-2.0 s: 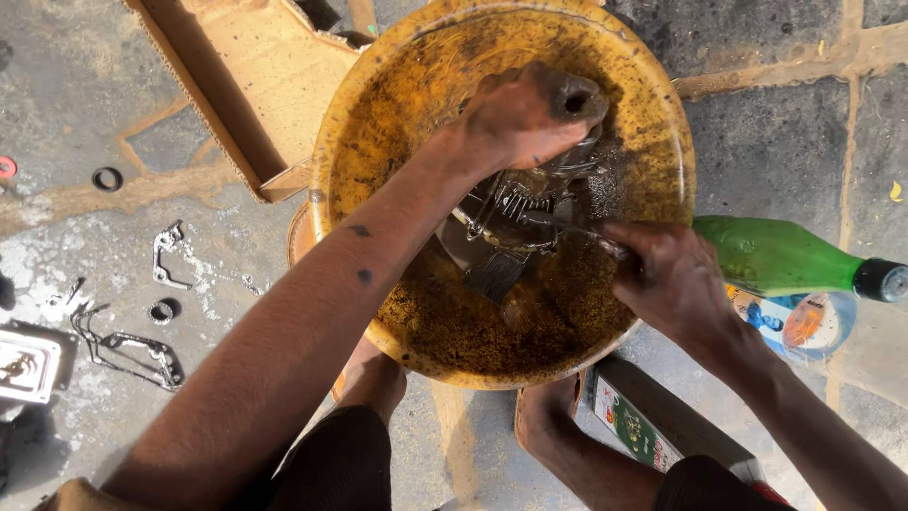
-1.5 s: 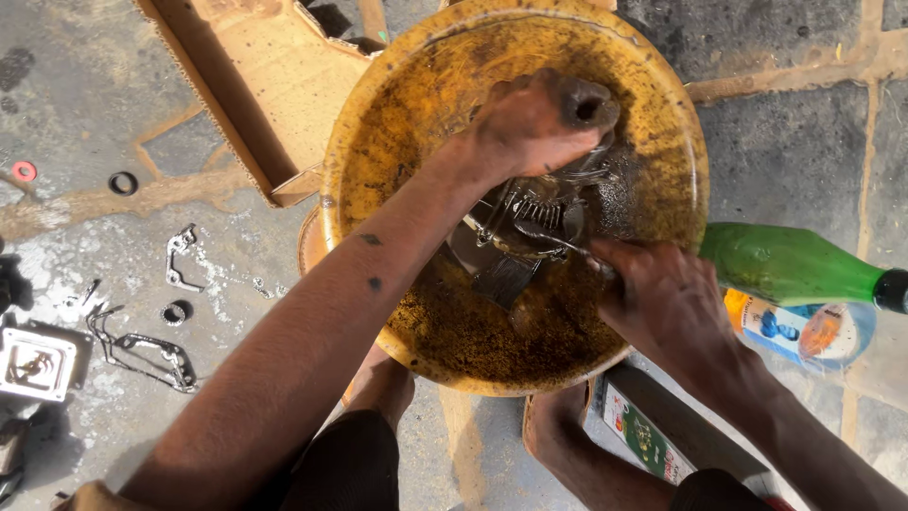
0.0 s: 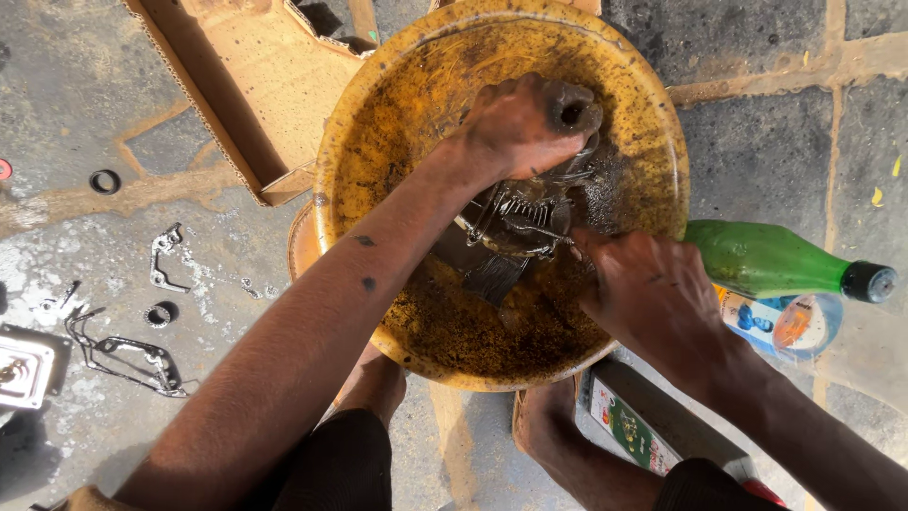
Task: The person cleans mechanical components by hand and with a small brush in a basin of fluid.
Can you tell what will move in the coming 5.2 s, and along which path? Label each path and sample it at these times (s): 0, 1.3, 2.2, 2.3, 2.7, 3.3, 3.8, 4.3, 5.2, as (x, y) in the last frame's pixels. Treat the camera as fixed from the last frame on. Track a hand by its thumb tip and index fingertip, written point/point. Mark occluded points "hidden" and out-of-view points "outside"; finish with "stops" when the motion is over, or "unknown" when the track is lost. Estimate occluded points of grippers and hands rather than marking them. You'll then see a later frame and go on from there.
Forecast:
small metal engine block: (528, 182) (523, 172) (522, 171) (518, 168) (521, 169) (515, 169) (533, 166) (518, 160) (524, 169)
small toothbrush: (570, 240) (591, 217) (595, 245) (598, 239) (574, 213) (594, 249) (650, 244) (570, 222) (640, 185)
left hand: (579, 141)/(583, 96) (575, 113)/(574, 97) (566, 92)/(555, 99) (567, 96)/(546, 94) (581, 94)/(541, 80) (571, 101)/(581, 73) (584, 114)/(570, 71) (561, 93)/(582, 80) (584, 107)/(553, 62)
right hand: (602, 278)/(574, 225) (633, 232)/(607, 205) (603, 281)/(595, 265) (607, 286)/(602, 264) (585, 265)/(572, 227) (624, 292)/(604, 258) (654, 280)/(633, 230) (589, 258)/(578, 239) (705, 197)/(672, 187)

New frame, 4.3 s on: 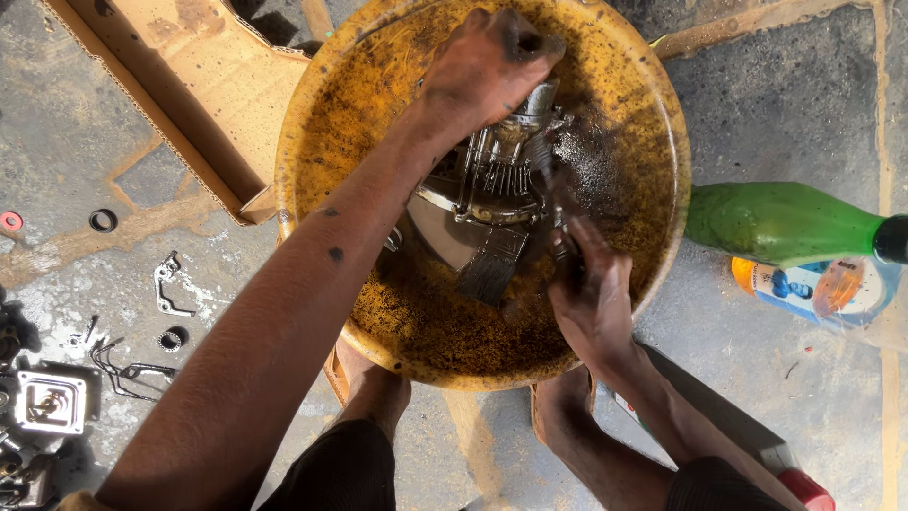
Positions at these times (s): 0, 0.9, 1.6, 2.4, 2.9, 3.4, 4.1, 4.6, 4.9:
small metal engine block: (499, 145) (505, 155) (498, 164) (499, 184) (503, 185) (504, 180) (503, 185) (481, 177) (489, 179)
small toothbrush: (556, 210) (625, 165) (602, 151) (572, 241) (591, 273) (484, 244) (516, 261) (433, 228) (505, 229)
left hand: (538, 66)/(559, 48) (562, 79)/(525, 32) (561, 98)/(538, 43) (553, 179)/(573, 83) (544, 157)/(544, 74) (542, 164)/(539, 69) (539, 173)/(546, 79) (518, 171)/(528, 77) (520, 172)/(533, 78)
right hand: (580, 248)/(566, 229) (699, 173)/(661, 164) (656, 141)/(622, 129) (611, 271)/(601, 265) (670, 333)/(615, 274) (530, 287)/(492, 238) (548, 296)/(498, 259) (483, 252)/(433, 220) (533, 254)/(467, 228)

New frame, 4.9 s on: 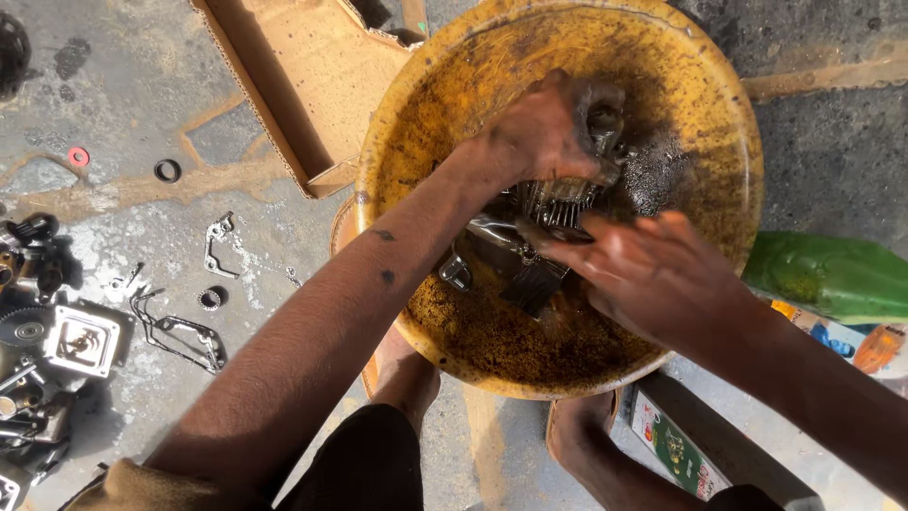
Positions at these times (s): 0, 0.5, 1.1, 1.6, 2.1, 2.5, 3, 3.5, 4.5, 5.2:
small metal engine block: (556, 187) (556, 188) (557, 182) (553, 190) (558, 184) (557, 183) (552, 181) (554, 175) (566, 148) (563, 196)
small toothbrush: (575, 238) (611, 272) (610, 265) (663, 280) (642, 256) (633, 240) (635, 253) (641, 238) (632, 256) (624, 273)
left hand: (590, 186)/(618, 95) (594, 184)/(616, 87) (598, 181)/(617, 87) (599, 176)/(617, 100) (603, 182)/(617, 86) (594, 174)/(617, 95) (593, 179)/(589, 96) (594, 170)/(602, 69) (533, 226)/(554, 176) (499, 181)/(490, 149)
right hand: (598, 267)/(537, 233) (634, 332)/(593, 274) (645, 317)/(617, 269) (688, 313)/(671, 275) (675, 312)/(653, 269) (661, 291)/(630, 256) (662, 293)/(646, 243) (669, 286)/(646, 259) (649, 309)/(634, 247) (649, 316)/(631, 278)

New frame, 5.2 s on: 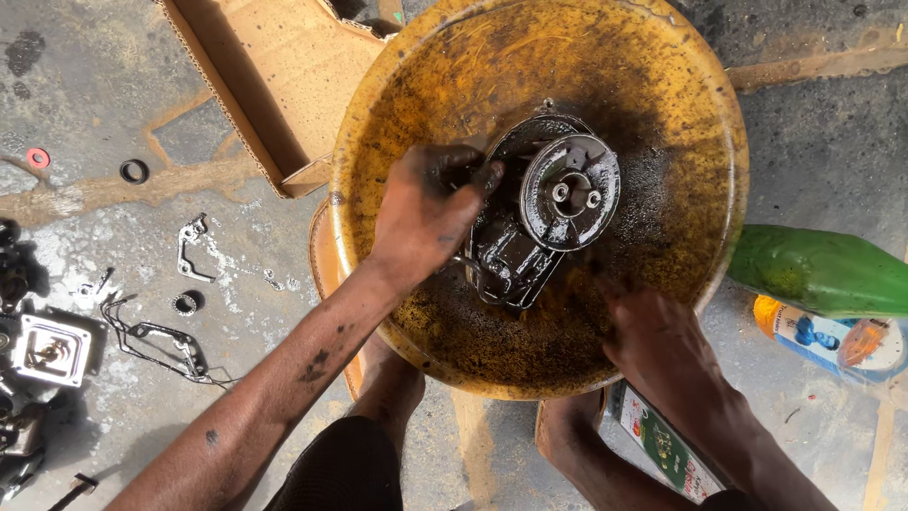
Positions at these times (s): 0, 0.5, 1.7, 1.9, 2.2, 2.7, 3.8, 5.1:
small metal engine block: (539, 206) (521, 215) (516, 219) (526, 220) (521, 218) (528, 219) (525, 227) (532, 229)
small toothbrush: (602, 281) (621, 276) (637, 264) (615, 217) (630, 276) (617, 300) (627, 274) (639, 272)
left hand: (476, 191)/(467, 159) (462, 210)/(439, 172) (488, 220)/(448, 172) (493, 234)/(450, 177) (488, 224)/(444, 175) (504, 212)/(470, 175) (506, 226)/(470, 187) (506, 239)/(451, 181)
right hand: (627, 323)/(609, 285) (654, 325)/(641, 271) (671, 291)/(640, 256) (666, 260)/(638, 223) (665, 295)/(635, 259) (639, 326)/(620, 290) (673, 310)/(633, 276) (693, 302)/(659, 271)

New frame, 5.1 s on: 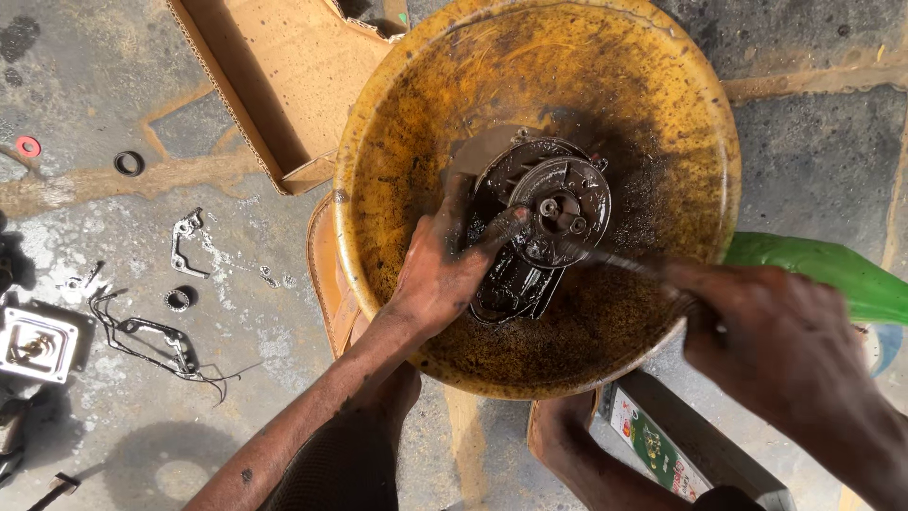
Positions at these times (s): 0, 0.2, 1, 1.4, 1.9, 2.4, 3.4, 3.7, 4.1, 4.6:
small metal engine block: (536, 224) (536, 225) (536, 217) (530, 221) (536, 221) (515, 219) (527, 212) (511, 204) (502, 196) (510, 190)
small toothbrush: (641, 270) (618, 228) (660, 220) (669, 223) (656, 211) (684, 252) (613, 274) (607, 266) (621, 252) (605, 291)
left hand: (511, 234)/(455, 174) (508, 230)/(462, 173) (499, 237)/(457, 169) (510, 213)/(472, 165) (505, 228)/(454, 165) (482, 220)/(453, 183) (455, 276)/(414, 176) (431, 238)/(398, 115) (559, 236)/(532, 102) (540, 222)/(607, 133)
right hand: (695, 300)/(661, 269) (675, 266)/(655, 231) (697, 278)/(674, 209) (731, 276)/(691, 222) (704, 262)/(672, 206) (716, 269)/(687, 266) (654, 309)/(622, 265) (646, 308)/(614, 262) (656, 295)/(621, 248) (639, 320)/(613, 282)

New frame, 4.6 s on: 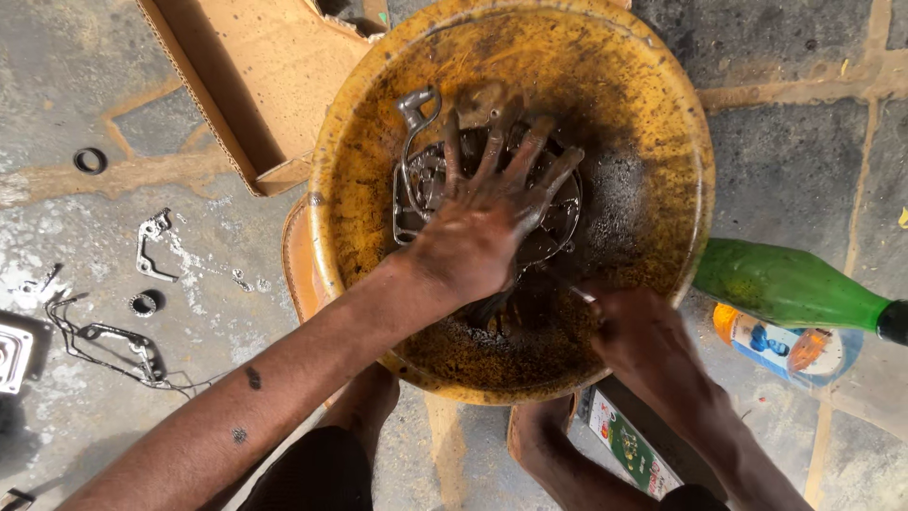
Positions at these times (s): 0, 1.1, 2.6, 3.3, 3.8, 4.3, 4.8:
small metal engine block: (490, 196) (508, 191) (430, 119) (520, 208) (545, 194) (547, 211) (528, 222)
small toothbrush: (582, 294) (633, 251) hidden hidden (635, 183) (651, 198) (674, 310)
left hand: (518, 227)/(583, 142) (521, 303)/(582, 166) (478, 246)/(477, 73) (496, 297)/(607, 174) (518, 291)/(624, 168) (524, 298)/(627, 189) (504, 267)/(632, 237)
right hand: (613, 322)/(589, 285) (664, 294)/(664, 260) (461, 179)/(462, 149) (606, 267)/(606, 264) (652, 234)/(654, 204) (673, 234)/(662, 174) (693, 320)/(699, 356)

